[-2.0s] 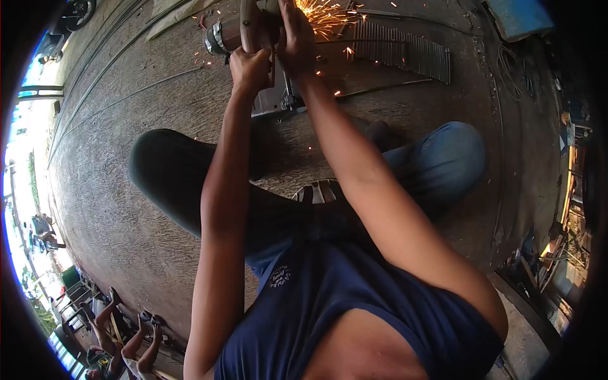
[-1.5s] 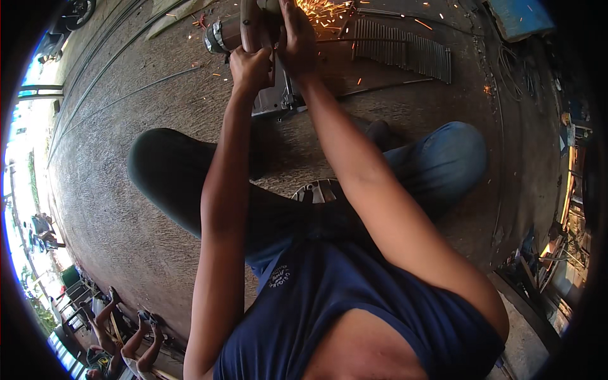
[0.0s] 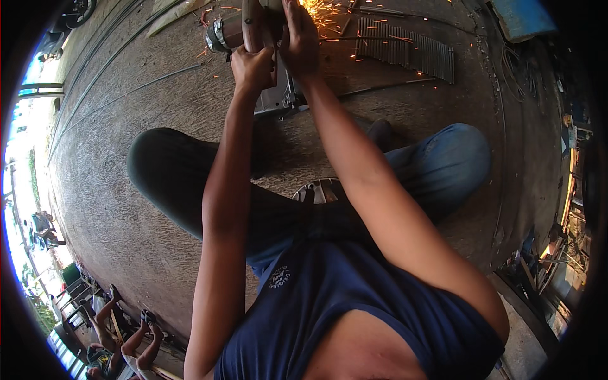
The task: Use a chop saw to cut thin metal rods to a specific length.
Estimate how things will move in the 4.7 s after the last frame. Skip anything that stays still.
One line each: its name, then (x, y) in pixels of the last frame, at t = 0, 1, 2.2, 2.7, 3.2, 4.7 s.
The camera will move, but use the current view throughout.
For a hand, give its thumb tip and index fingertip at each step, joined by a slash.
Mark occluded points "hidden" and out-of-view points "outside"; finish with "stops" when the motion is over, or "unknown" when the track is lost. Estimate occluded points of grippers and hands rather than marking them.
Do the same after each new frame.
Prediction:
chop saw cutting head with red guard: (260, 23) (261, 23) (260, 24) (261, 23) (261, 24) (269, 3)
left hand: (269, 49)/(265, 56) (269, 50)/(265, 58) (269, 53)/(263, 59) (269, 52)/(263, 57) (269, 54)/(264, 58) outside
right hand: (287, 23)/outside (283, 26)/(295, 1) (280, 24)/outside (284, 25)/outside (284, 25)/(295, 1) (395, 33)/(393, 34)

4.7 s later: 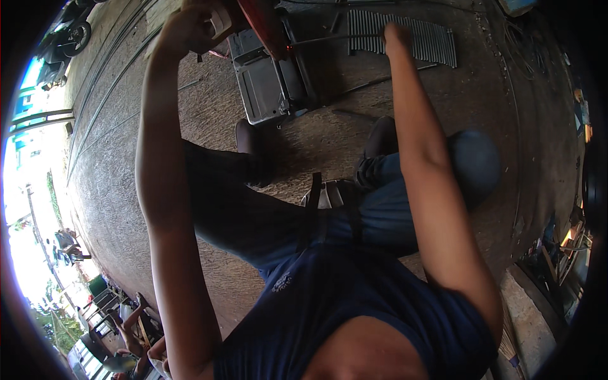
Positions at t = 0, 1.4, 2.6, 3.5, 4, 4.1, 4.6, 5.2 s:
chop saw cutting head with red guard: (242, 16) (229, 0) (233, 5) stops
long thin metal rod: (359, 36) (380, 38) (368, 75) (357, 80) (356, 80) (356, 80) (357, 81) (362, 78)
left hand: (203, 10)/(203, 15) outside outside outside outside outside outside outside
right hand: (384, 22)/(382, 23) (389, 44)/(388, 43) (346, 59)/(354, 64) (332, 66)/(341, 74) (334, 68)/(340, 71) (334, 68)/(340, 68) (335, 69)/(341, 67) (340, 65)/(346, 74)

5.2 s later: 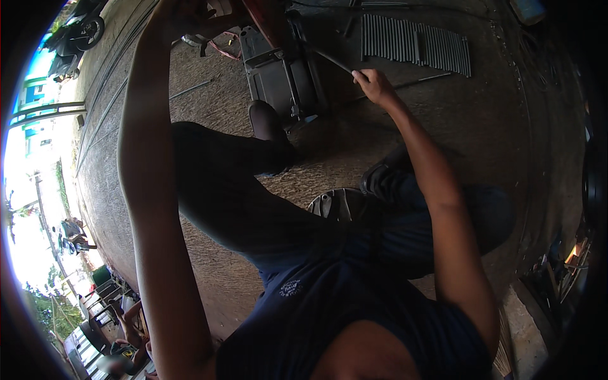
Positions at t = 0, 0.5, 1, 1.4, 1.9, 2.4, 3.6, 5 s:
left hand: outside outside outside outside outside outside outside (228, 9)/outside

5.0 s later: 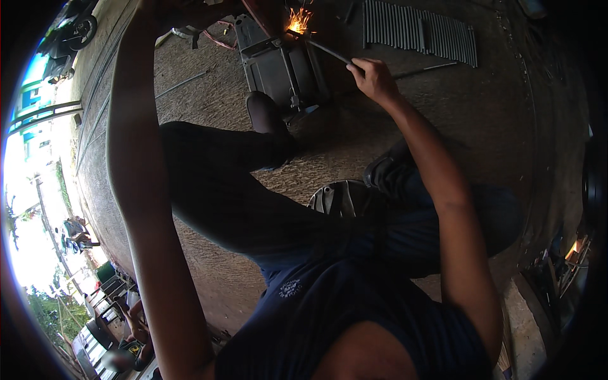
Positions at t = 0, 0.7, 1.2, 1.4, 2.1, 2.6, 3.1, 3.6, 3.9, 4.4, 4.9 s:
left hand: outside (223, 2)/outside (225, 1)/outside (225, 1)/outside outside outside outside (225, 5)/outside stops
right hand: (350, 65)/(354, 63) (354, 65)/(354, 58) (351, 67)/(355, 66) (348, 68)/(354, 74) (347, 68)/(351, 80) (352, 66)/(353, 73) (347, 66)/(351, 60) (345, 67)/(347, 64) (345, 67)/(348, 75) (346, 68)/(350, 72) (351, 67)/(349, 57)

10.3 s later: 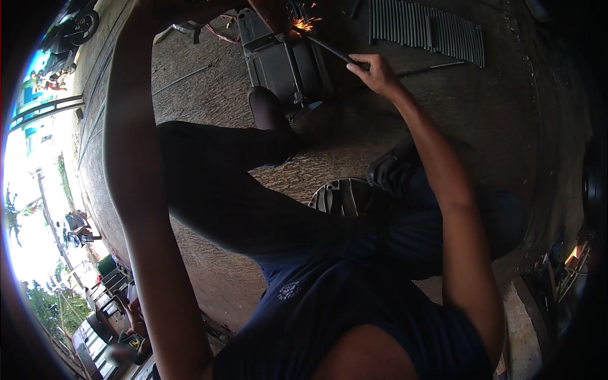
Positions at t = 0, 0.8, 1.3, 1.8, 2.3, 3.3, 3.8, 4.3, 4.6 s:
long thin metal rod: (374, 74) (371, 77) (375, 72) (373, 72) (373, 70) (363, 17) (370, 26) (387, 49) (384, 53)
right hand: (349, 62)/(348, 54) (346, 65)/(345, 61) (351, 60)/(352, 67) (348, 63)/(348, 69) (350, 59)/(345, 58) (339, 19)/(349, 15) (343, 25)/(355, 23) (364, 38)/(369, 56) (361, 43)/(368, 63)

